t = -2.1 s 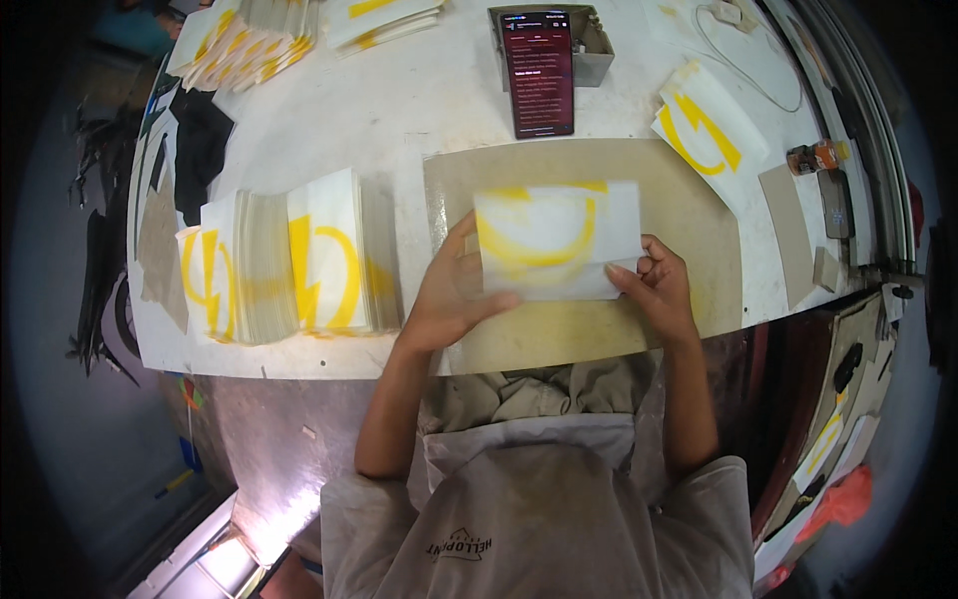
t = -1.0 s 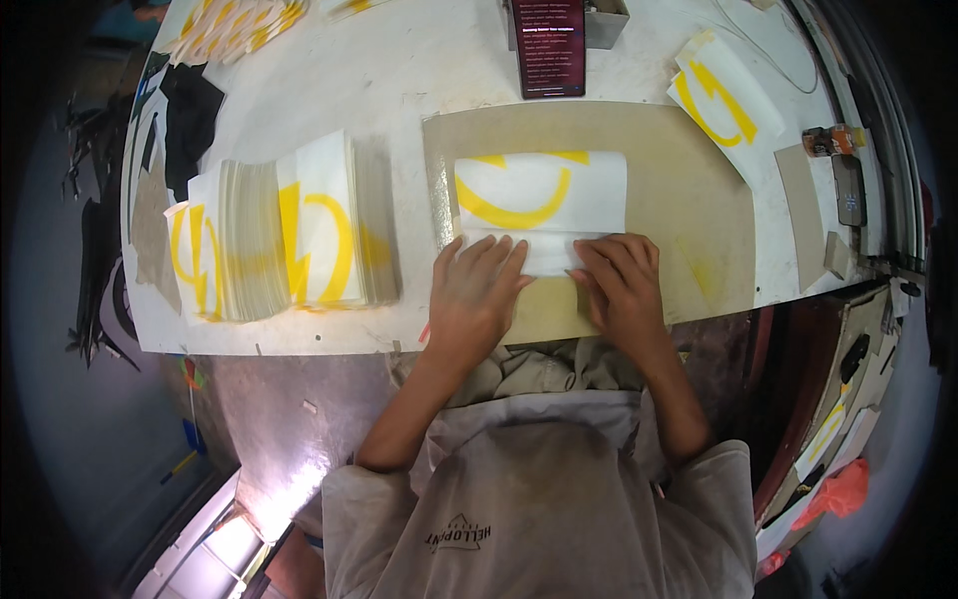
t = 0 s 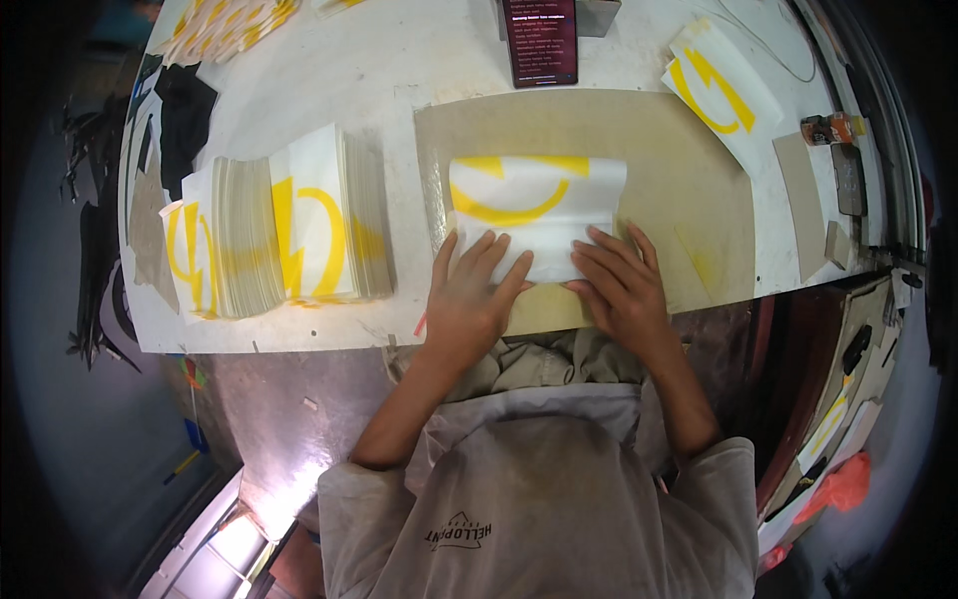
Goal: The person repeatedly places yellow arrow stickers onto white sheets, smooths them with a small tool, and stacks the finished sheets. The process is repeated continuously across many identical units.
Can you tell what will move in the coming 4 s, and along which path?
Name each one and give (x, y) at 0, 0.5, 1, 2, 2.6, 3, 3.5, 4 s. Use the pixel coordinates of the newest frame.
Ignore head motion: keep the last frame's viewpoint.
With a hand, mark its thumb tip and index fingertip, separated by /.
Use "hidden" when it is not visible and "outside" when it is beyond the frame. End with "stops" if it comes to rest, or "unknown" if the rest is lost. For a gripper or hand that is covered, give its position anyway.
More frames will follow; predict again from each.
white paper bag with yellow logo: (537, 217) (537, 235) (540, 241) (542, 228) (538, 226) (540, 226) (535, 227) (544, 226)
left hand: (523, 286)/(521, 255) (527, 323)/(525, 275) (556, 347)/(539, 281) (539, 317)/(527, 284) (538, 290)/(509, 204) (542, 294)/(497, 179) (535, 305)/(489, 169) (535, 302)/(488, 166)
right hand: (576, 285)/(577, 259) (582, 308)/(581, 285) (570, 322)/(571, 282) (627, 158)/(618, 125) (597, 239)/(606, 218) (565, 213)/(583, 167) (518, 220)/(514, 165) (564, 329)/(576, 267)

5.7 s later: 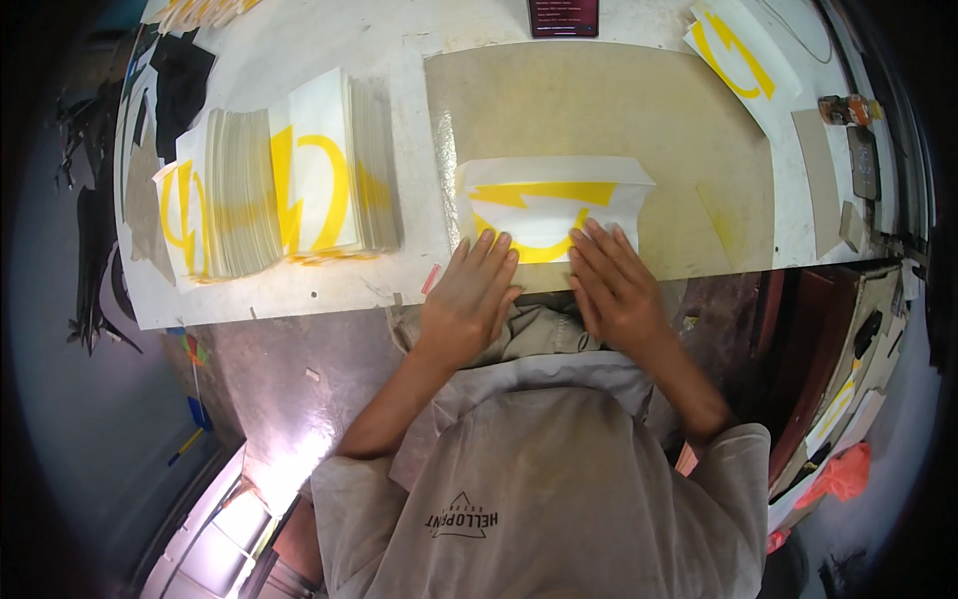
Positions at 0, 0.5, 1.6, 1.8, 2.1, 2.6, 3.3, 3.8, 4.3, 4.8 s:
white paper bag with yellow logo: (552, 211) (551, 208) (557, 211) (558, 212) (554, 213) (570, 165) (597, 188) (572, 154) (573, 138) (312, 160)
small translucent yellow smoothing tool: (718, 222) (718, 222) (721, 216) (706, 205) (619, 164) (684, 211) (613, 274) (591, 218) (718, 201) (718, 201)
left hand: (512, 289)/(515, 254) (564, 298)/(547, 250) (553, 247)/(516, 178) (558, 249)/(517, 182) (555, 249)/(514, 181) (570, 228)/(520, 174) (557, 187)/(560, 139) (569, 218)/(573, 156) (585, 229)/(593, 205) (297, 270)/(310, 246)
right hand: (567, 283)/(563, 251) (621, 274)/(629, 245) (717, 228)/(745, 210) (705, 225)/(722, 225) (620, 186)/(627, 175) (693, 222)/(708, 213) (636, 279)/(641, 268) (606, 239)/(608, 216) (730, 189)/(743, 175) (760, 150)/(752, 129)

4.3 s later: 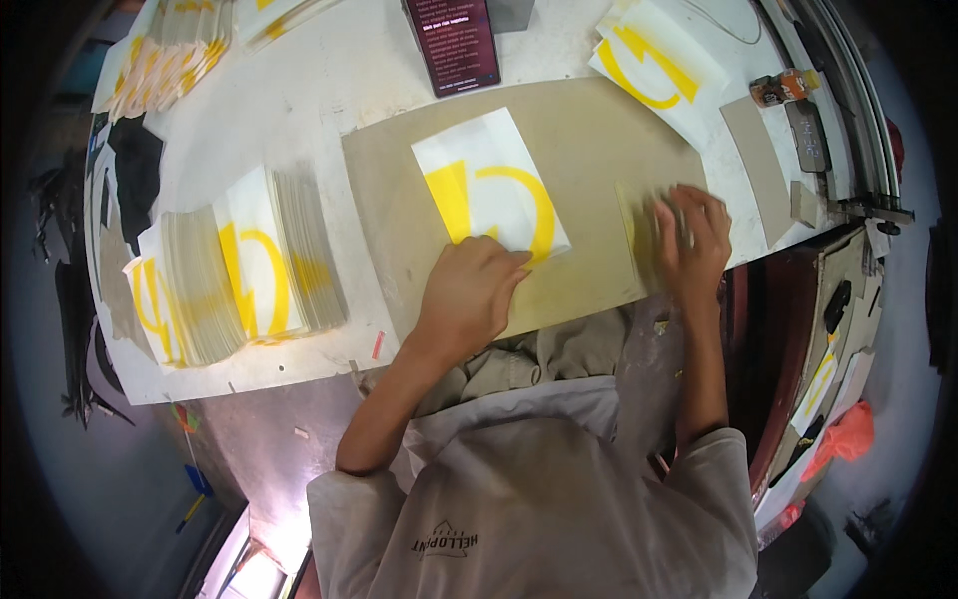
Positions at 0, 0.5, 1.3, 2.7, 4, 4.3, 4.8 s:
white paper bag with yellow logo: (491, 190) (258, 249) (263, 255) stops
white paper bag with yellow logo: (659, 64) (653, 62) (468, 296) (499, 269) (505, 215) (492, 216) (499, 212)
left hand: (514, 276)/(517, 253) (260, 348)/(267, 327) (408, 318)/(435, 305) (429, 254)/(450, 270) (499, 311)/(501, 271) (505, 309)/(502, 268) (503, 312)/(486, 259)
right hand: (662, 205)/(674, 188) (690, 158)/(678, 139) (559, 260)/(562, 232) (575, 227)/(549, 226) (545, 299)/(547, 282) (534, 300)/(528, 280) (536, 298)/(529, 276)

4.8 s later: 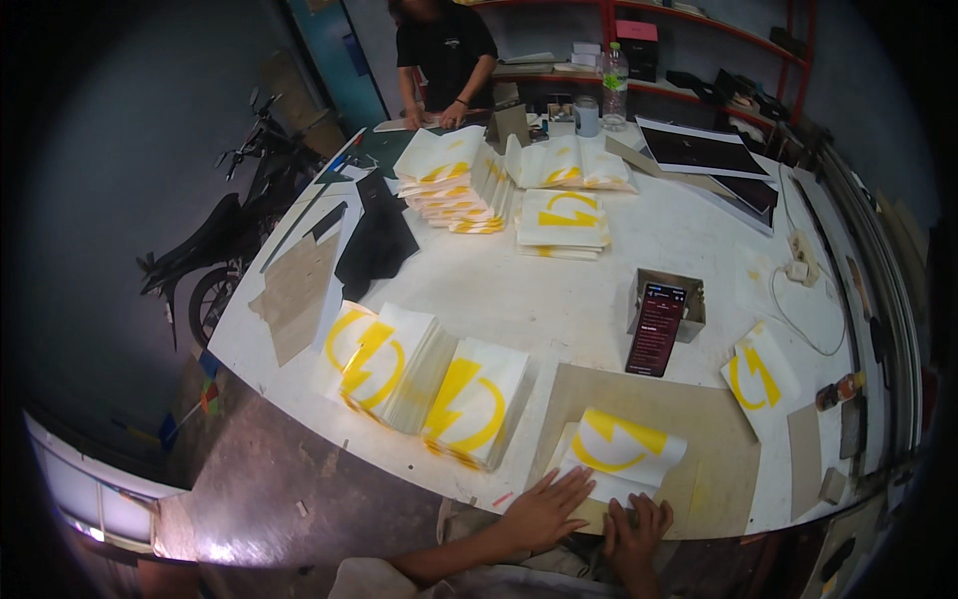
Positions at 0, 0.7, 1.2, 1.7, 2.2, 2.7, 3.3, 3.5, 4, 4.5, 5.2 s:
right hand: (607, 523)/(613, 505) (641, 521)/(652, 507) (660, 347)/(683, 314) (682, 373)/(710, 342) (593, 507)/(595, 493) (601, 502)/(603, 489) stops

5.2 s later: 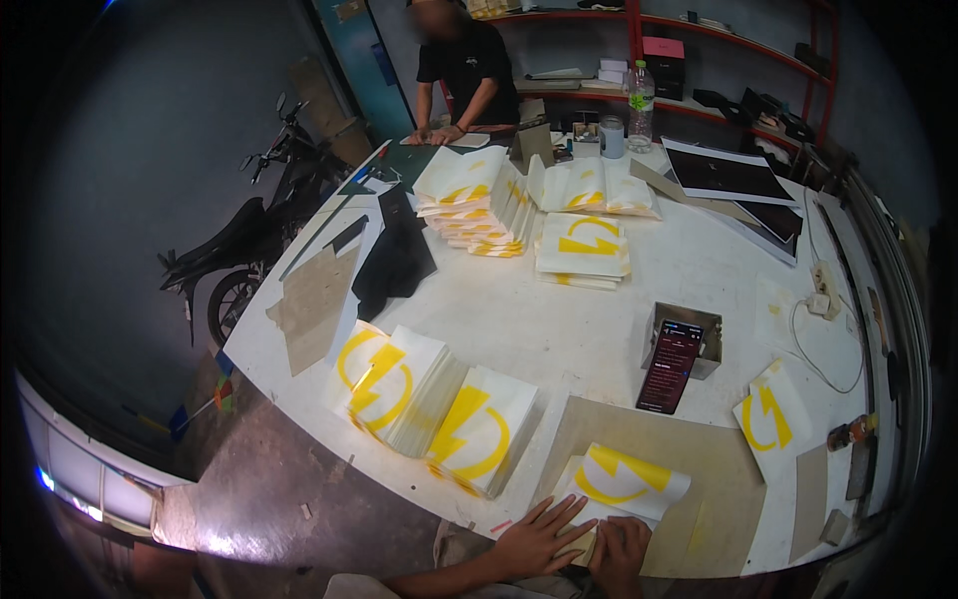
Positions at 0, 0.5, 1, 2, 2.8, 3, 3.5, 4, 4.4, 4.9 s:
right hand: (603, 530)/(605, 523) (598, 584)/(607, 574) (595, 598)/(628, 575) (604, 526)/(620, 494) (603, 481)/(604, 451) (599, 486)/(597, 454) (599, 481)/(605, 442) (594, 475)/(606, 428) (600, 462)/(611, 419) (669, 481)/(702, 451)

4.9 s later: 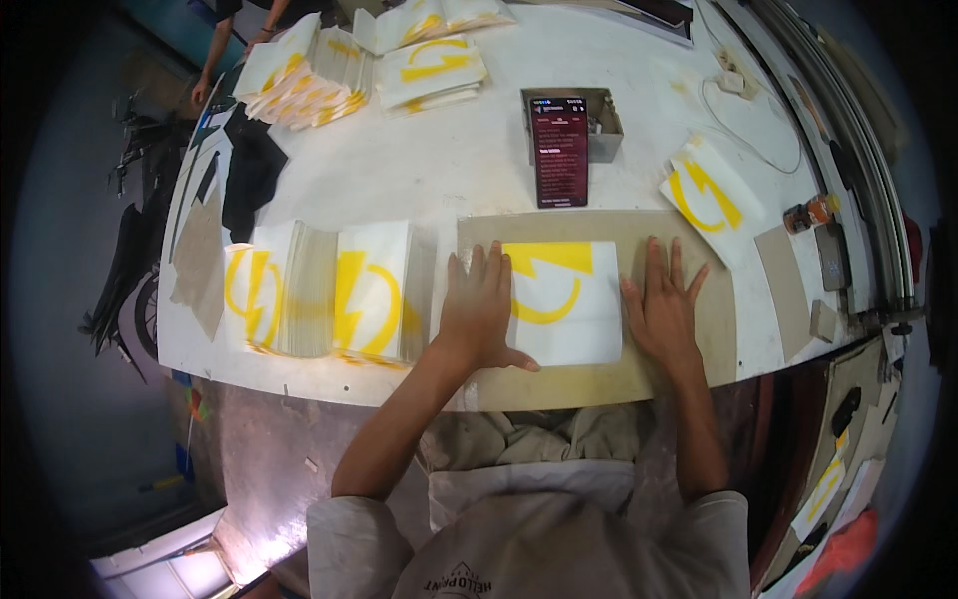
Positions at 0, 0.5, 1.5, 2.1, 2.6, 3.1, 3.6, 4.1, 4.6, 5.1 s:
white paper bag with yellow logo: (549, 302) (549, 304) (563, 305) (559, 305) (561, 306) (567, 306) (558, 307) (556, 314) (554, 333) (553, 339)
small translucent yellow smoothing tool: (671, 334) (671, 334) (631, 333) (555, 281) (545, 274) (570, 355) (614, 348) (657, 341) stops
left hand: (530, 369)/(502, 257) (552, 377)/(507, 268) (556, 381)/(505, 272) (555, 381)/(506, 268) (557, 377)/(506, 272) (531, 316)/(509, 272) (539, 341)/(540, 290) (524, 362)/(537, 342) (537, 379)/(543, 357) (542, 398)/(542, 374)
right hand: (615, 286)/(641, 245) (581, 347)/(609, 296) (637, 346)/(643, 334) (609, 273)/(611, 258) (554, 286)/(562, 264) (586, 380)/(591, 360) (620, 349)/(626, 319) (599, 363)/(587, 341) (591, 377)/(579, 356) (581, 391)/(579, 370)

